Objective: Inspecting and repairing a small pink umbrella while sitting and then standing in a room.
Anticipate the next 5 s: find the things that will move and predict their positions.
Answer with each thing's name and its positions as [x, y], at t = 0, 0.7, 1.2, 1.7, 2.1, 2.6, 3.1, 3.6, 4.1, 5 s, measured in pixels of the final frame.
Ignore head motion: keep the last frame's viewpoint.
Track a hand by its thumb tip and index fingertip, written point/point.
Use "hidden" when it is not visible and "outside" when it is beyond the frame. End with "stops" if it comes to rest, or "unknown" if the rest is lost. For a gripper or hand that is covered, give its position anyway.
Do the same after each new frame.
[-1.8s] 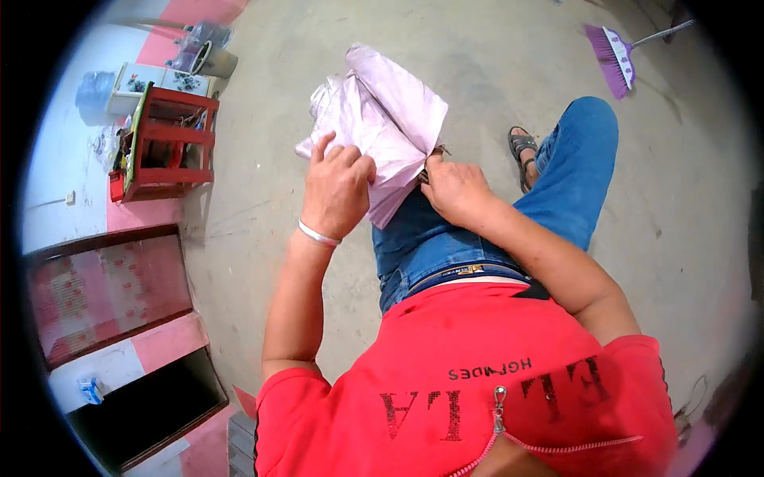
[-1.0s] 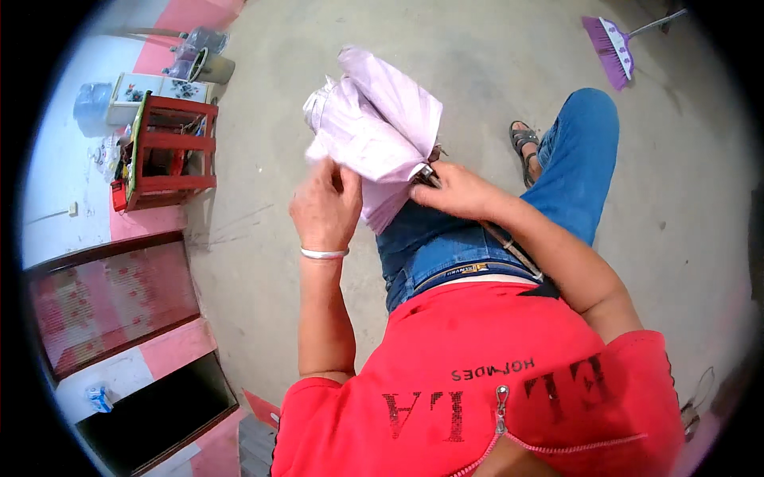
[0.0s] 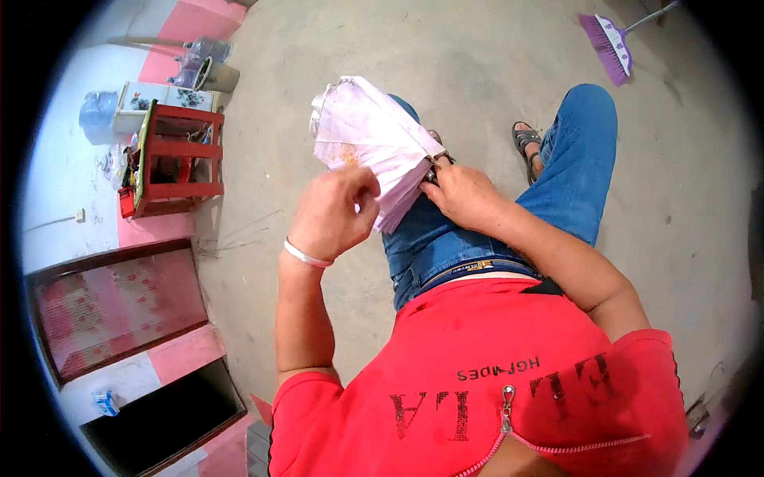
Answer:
pink folding umbrella: [376, 141] [376, 150] [377, 151] [381, 139] [387, 122] [389, 160] [396, 132] [402, 122] [405, 146] [379, 142]
left hand: [366, 203]/[375, 201] [327, 179]/[325, 176] [344, 193]/[339, 197] [396, 147]/[356, 125] [359, 159]/[344, 149] [411, 112]/[439, 108] [354, 215]/[361, 217] [396, 166]/[362, 142] [386, 98]/[413, 69] [402, 186]/[396, 179]
right hand: [426, 186]/[441, 169] [428, 187]/[444, 169] [426, 191]/[437, 199] [416, 181]/[428, 199] [429, 178]/[439, 181] [429, 196]/[444, 189] [426, 184]/[443, 194] [432, 188]/[447, 196] [434, 196]/[449, 192] [431, 196]/[434, 181]

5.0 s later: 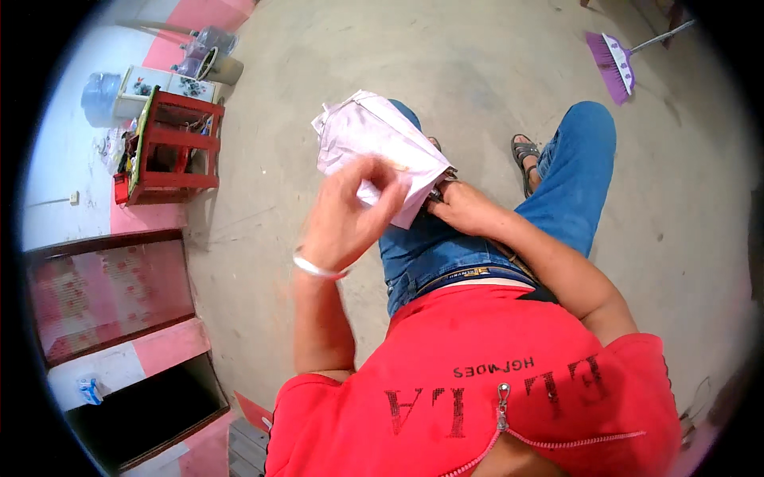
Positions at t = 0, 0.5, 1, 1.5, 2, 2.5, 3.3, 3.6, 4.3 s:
pink folding umbrella: [380, 145] [386, 107] [421, 115] [474, 135] [479, 128] [468, 117] [470, 105] [485, 134] [478, 121]
left hand: [400, 192]/[394, 185] [365, 174]/[349, 161] [426, 137]/[439, 126] [460, 126]/[481, 107] [447, 120]/[461, 122] [459, 133]/[439, 120] [500, 123]/[518, 117] [487, 100]/[494, 102] [458, 150]/[448, 143]
right hand: [428, 204]/[431, 189] [451, 165]/[463, 158] [454, 182]/[465, 189] [466, 188]/[475, 187] [470, 176]/[477, 180] [472, 163]/[476, 177] [464, 172]/[471, 176] [469, 174]/[479, 176] [474, 162]/[477, 170]

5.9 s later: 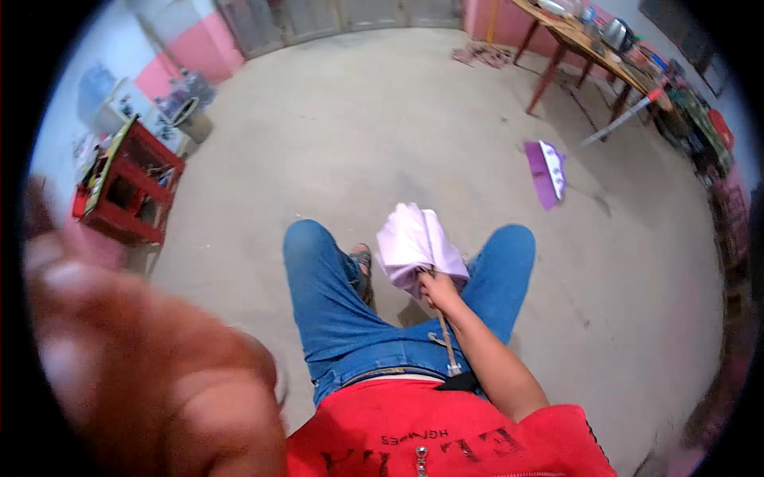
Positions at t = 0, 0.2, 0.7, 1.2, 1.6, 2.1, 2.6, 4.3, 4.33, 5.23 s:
pink folding umbrella: [419, 248] [427, 244] [412, 193] [400, 125] [412, 79] [449, 23] outside outside outside outside
left hand: [190, 359]/[131, 333] [360, 274]/[361, 257] [333, 292]/[344, 279] [331, 282]/[344, 276] [406, 72]/[413, 56] [427, 14]/outside outside outside outside outside
right hand: [419, 274]/[422, 283] [431, 274]/[433, 282] [428, 223]/[432, 230] [419, 150]/[427, 151] [457, 124]/[463, 116] [501, 64]/[509, 60] [492, 21]/[504, 26] outside outside outside

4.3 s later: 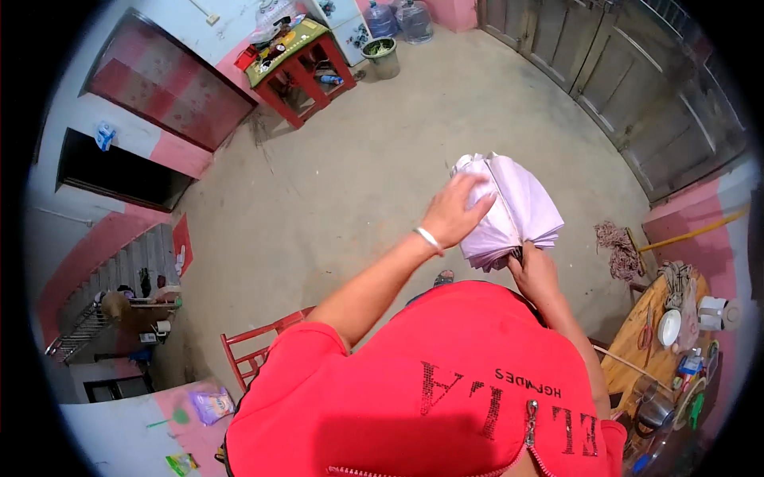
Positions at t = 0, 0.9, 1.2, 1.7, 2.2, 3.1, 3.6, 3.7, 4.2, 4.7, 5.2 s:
pink folding umbrella: [507, 211] [445, 228] [467, 228] [459, 213] [475, 217] [483, 219] [476, 202] [479, 195] [477, 194] [485, 194] [509, 211]
left hand: [487, 199]/[485, 183] [498, 207]/[505, 203] [462, 208]/[464, 205] [473, 223]/[475, 206] [481, 211]/[491, 203] [481, 221]/[468, 219] [476, 243]/[479, 248] [491, 240]/[491, 244] [485, 218]/[496, 228] [494, 225]/[494, 233] [515, 228]/[516, 235]
right hand: [511, 257]/[526, 256] [470, 269]/[482, 261] [478, 269]/[491, 262] [483, 260]/[498, 254] [487, 261]/[496, 257] [490, 262]/[502, 258] [492, 252]/[505, 245] [490, 246]/[503, 241] [479, 241]/[490, 237] [555, 272]/[551, 280] [604, 337]/[597, 341]

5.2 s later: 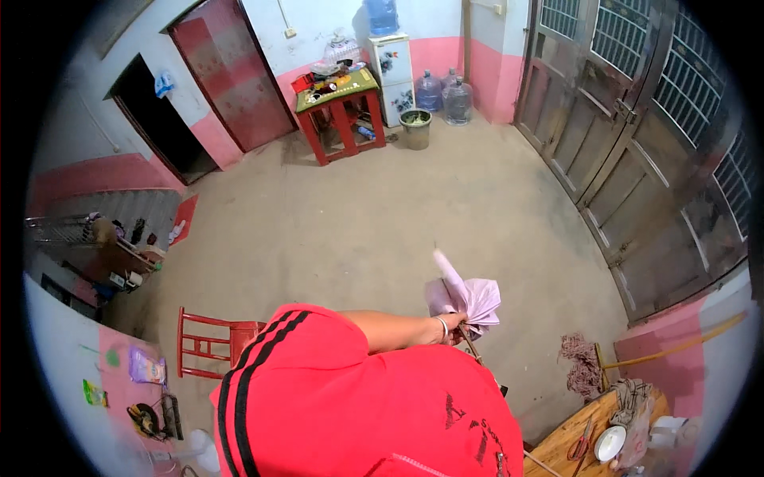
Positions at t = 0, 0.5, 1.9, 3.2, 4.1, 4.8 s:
pink folding umbrella: [467, 299] [485, 321] [504, 316] [533, 296] [480, 210] [459, 195]
left hand: [468, 316]/[467, 323] [486, 333]/[484, 341] [492, 327]/[490, 334] [479, 280]/[475, 276] [469, 206]/[474, 214] [424, 182]/[418, 178]
right hand: [538, 439]/[530, 442] [550, 433]/[541, 435] [517, 422]/[507, 422] [502, 314]/[500, 326] [450, 235]/[454, 249] [452, 230]/[457, 239]

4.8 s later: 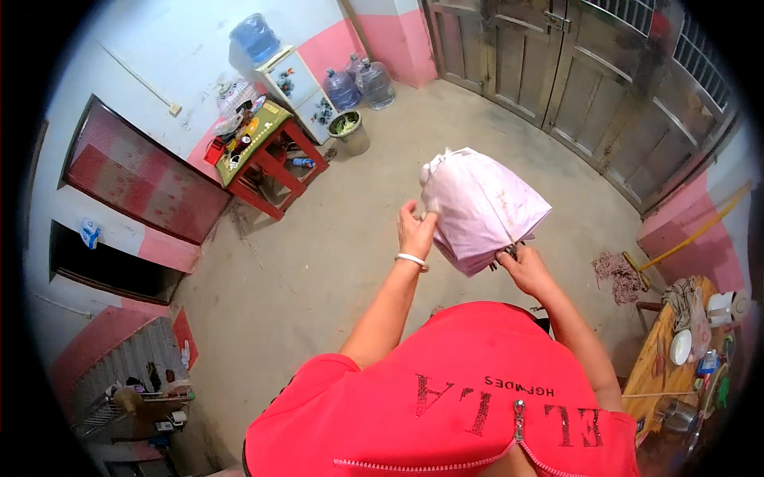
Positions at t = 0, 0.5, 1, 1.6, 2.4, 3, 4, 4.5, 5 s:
pink folding umbrella: [482, 209] [473, 210] [486, 212] [490, 215] [490, 206] [474, 228] [451, 250] [453, 233] [451, 229]
left hand: [434, 211]/[420, 206] [449, 219]/[459, 213] [428, 208]/[454, 202] [447, 248]/[446, 251] [417, 290]/[416, 287] [436, 254]/[448, 248] [457, 224]/[476, 206] [453, 247]/[447, 229] [390, 250]/[381, 247]
right hand: [499, 255]/[506, 259] [499, 271]/[514, 255] [502, 260]/[508, 244] [504, 261]/[509, 273] [498, 262]/[506, 265] [489, 278]/[500, 277] [482, 280]/[494, 272] [480, 275]/[489, 270] [483, 268]/[490, 270]

